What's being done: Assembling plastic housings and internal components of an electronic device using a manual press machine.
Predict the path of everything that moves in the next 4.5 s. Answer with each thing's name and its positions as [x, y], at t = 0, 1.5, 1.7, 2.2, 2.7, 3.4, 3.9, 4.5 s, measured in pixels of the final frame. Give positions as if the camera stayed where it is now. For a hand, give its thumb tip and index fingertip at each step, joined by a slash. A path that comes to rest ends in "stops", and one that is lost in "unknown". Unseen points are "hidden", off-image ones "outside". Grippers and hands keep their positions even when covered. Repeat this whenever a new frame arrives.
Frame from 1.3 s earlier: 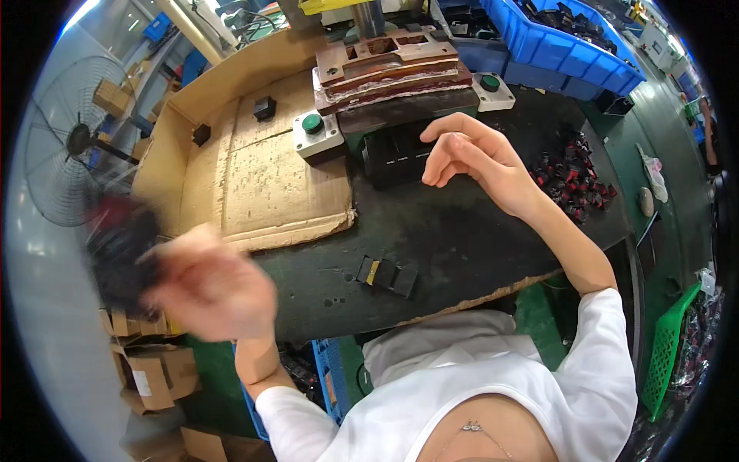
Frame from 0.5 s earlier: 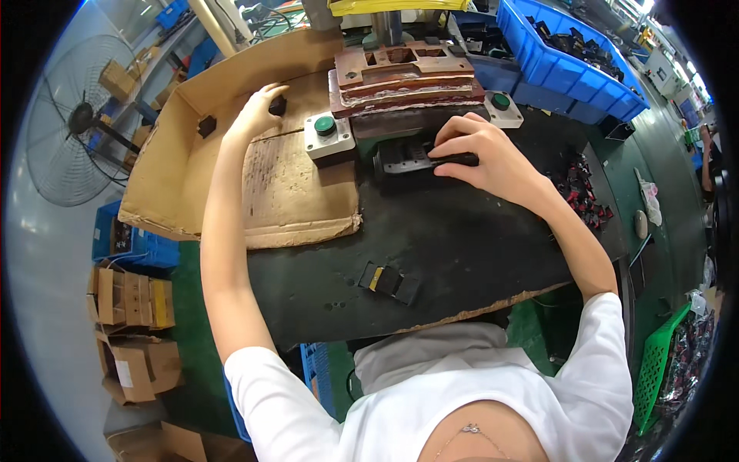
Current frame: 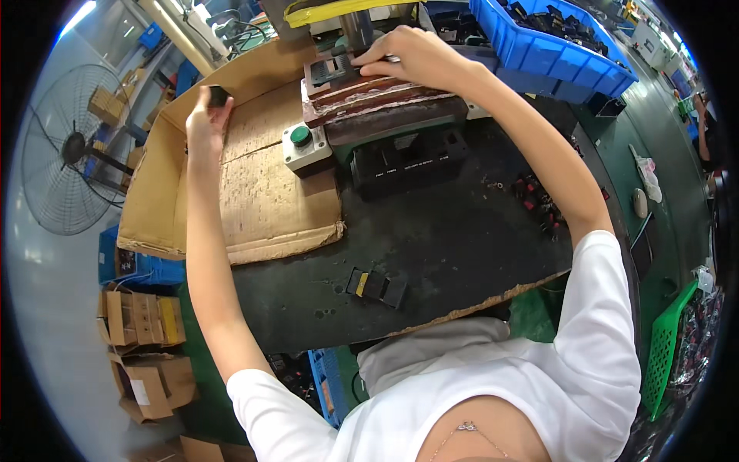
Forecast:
black plastic faceplate: [352, 67] [367, 59] stops
black square power socket: [216, 97] [358, 60] [364, 56] stops
small black plastic component: [375, 285] [375, 285] [375, 285] [352, 191] [329, 93] [327, 69] stops
red and black rocker switch: hidden [563, 145] [562, 150] [536, 121] [467, 65] [410, 47] stops
left hand: [204, 86]/[213, 90] [370, 62]/[363, 42] [402, 168]/[412, 127] [389, 317]/[409, 285] [332, 112]/[320, 81] [328, 57]/[326, 48] [326, 63]/[323, 56] [316, 69]/[309, 61]
right hand: [370, 64]/[366, 55] [563, 150]/[560, 138] [560, 158]/[558, 148] [535, 123]/[524, 108] [468, 76]/[455, 43] [409, 40]/[406, 35] stops

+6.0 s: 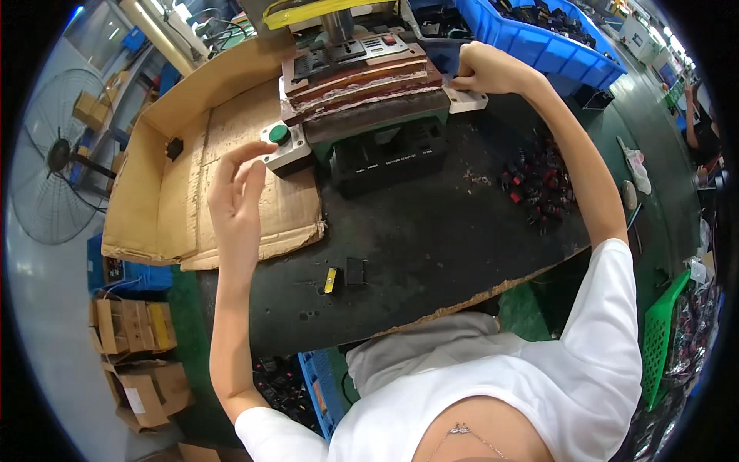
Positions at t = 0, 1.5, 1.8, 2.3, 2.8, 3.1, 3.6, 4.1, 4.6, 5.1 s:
black plastic faceplate: [350, 53] [366, 203] [357, 213] [345, 216] [340, 219] [340, 210] [331, 177] [342, 171] [315, 175] [294, 230]
black square power socket: [345, 52] hidden hidden hidden hidden hidden [330, 156] [359, 155] [317, 174] [312, 228]
small black plastic component: [316, 61] hidden hidden hidden hidden hidden hidden [323, 176] [267, 164] [259, 227]
red and black rocker switch: [389, 40] hidden hidden hidden hidden [391, 203] [402, 157] [390, 153] [387, 185] [384, 193]
left hand: [261, 162]/[268, 148] [356, 222]/[351, 212] [353, 229]/[348, 225] [348, 228]/[339, 237] [344, 238]/[323, 259] [330, 228]/[308, 236] [297, 204]/[291, 194] [295, 206]/[285, 195] [312, 219]/[317, 202] [377, 240]/[367, 222]
right hand: [457, 81]/[478, 77] [381, 207]/[352, 196] [380, 227]/[351, 205] [381, 239]/[349, 197] [385, 240]/[354, 201] [393, 207]/[366, 169] [407, 163]/[396, 134] [410, 168]/[412, 149] [397, 189]/[412, 174] [385, 232]/[389, 212]

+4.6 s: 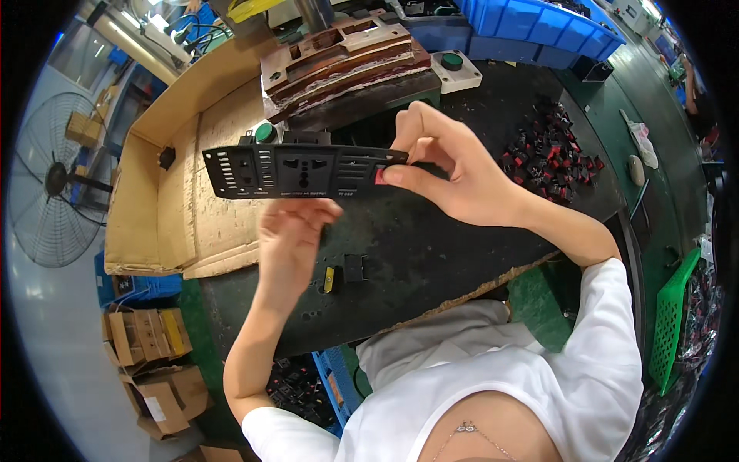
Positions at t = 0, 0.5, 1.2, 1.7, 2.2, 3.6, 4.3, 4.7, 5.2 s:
black plastic faceplate: [303, 172] [288, 230] [310, 203] [323, 186] [320, 196] [154, 411] hidden hidden hidden
black plastic faceplate: [377, 138] [377, 138] [377, 138] [377, 138] [377, 138] [377, 143] [377, 142] [386, 142] [320, 45]
black square power socket: [305, 171] [305, 227] [305, 196] [318, 181] [339, 191] [151, 410] hidden hidden hidden
black square power socket: [166, 157] [166, 157] [166, 157] [166, 157] [166, 157] [166, 157] [166, 157] [167, 152] [163, 138]
small black plastic component: [246, 169] [250, 231] [261, 198] [272, 187] [288, 197] hidden hidden hidden hidden
red and black rocker switch: [382, 174] [379, 183] [375, 194] [388, 174] [397, 190] [125, 407] hidden hidden hidden
left hand: [305, 217]/[309, 200] [375, 233]/[363, 215] [390, 256]/[389, 229] [342, 209]/[364, 247] [343, 215]/[344, 235] [168, 406]/[161, 378] [160, 166]/[148, 177] [178, 138]/[159, 149] [166, 131]/[160, 136]
right hand: [390, 179]/[405, 163] [381, 225]/[384, 204] [376, 180]/[365, 187] [387, 158]/[376, 157] [384, 171]/[389, 166] [406, 156]/[397, 140] [400, 139]/[392, 128] [437, 134]/[404, 123] [344, 44]/[325, 36]

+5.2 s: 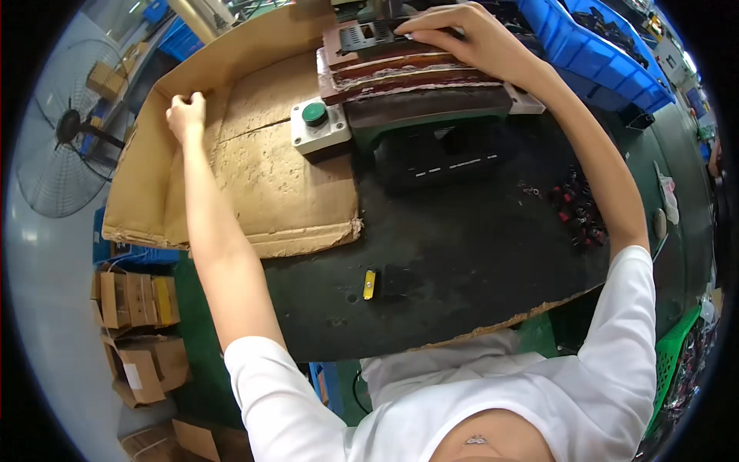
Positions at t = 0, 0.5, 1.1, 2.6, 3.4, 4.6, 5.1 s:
black square power socket: [187, 103] [147, 40] [372, 13] [397, 26] stops
small black plastic component: [395, 283] [395, 283] [395, 283] [395, 283] [380, 282] [349, 27] [356, 29]
red and black rocker switch: hidden hidden hidden hidden hidden [546, 92] [510, 40]
left hand: [191, 95]/[183, 100] [134, 43]/[144, 41] [366, 16]/outside [404, 74]/[400, 51] [374, 299]/[387, 265] [349, 29]/[345, 16] [361, 31]/[355, 19]
right hand: [425, 37]/[405, 23] [446, 108]/[449, 85] [470, 182]/[463, 149] [593, 161]/[589, 153] [580, 155]/[572, 147] [552, 98]/[540, 85] [523, 37]/[500, 27]

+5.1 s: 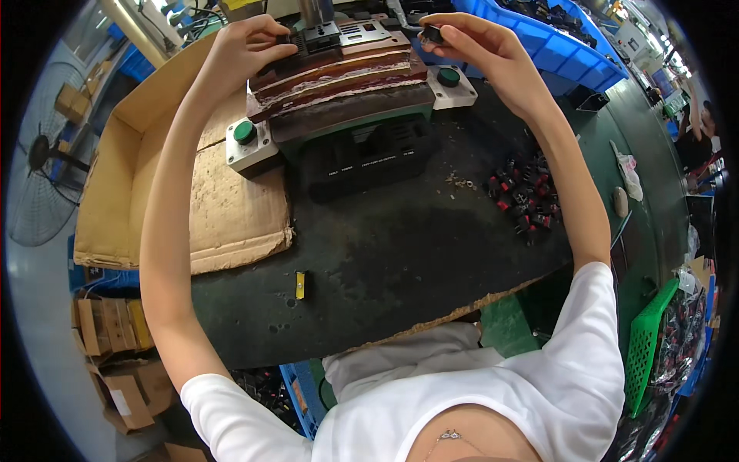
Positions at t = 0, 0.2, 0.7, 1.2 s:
red and black rocker switch: [432, 36] [418, 34] [380, 22] [375, 24]
left hand: [288, 46]/[284, 34] [286, 44]/[288, 33] [227, 102]/[224, 99] [239, 133]/[235, 127]
right hand: [443, 31]/[423, 24] [431, 24]/[412, 22] [381, 16]/[376, 7] [372, 22]/[365, 11]

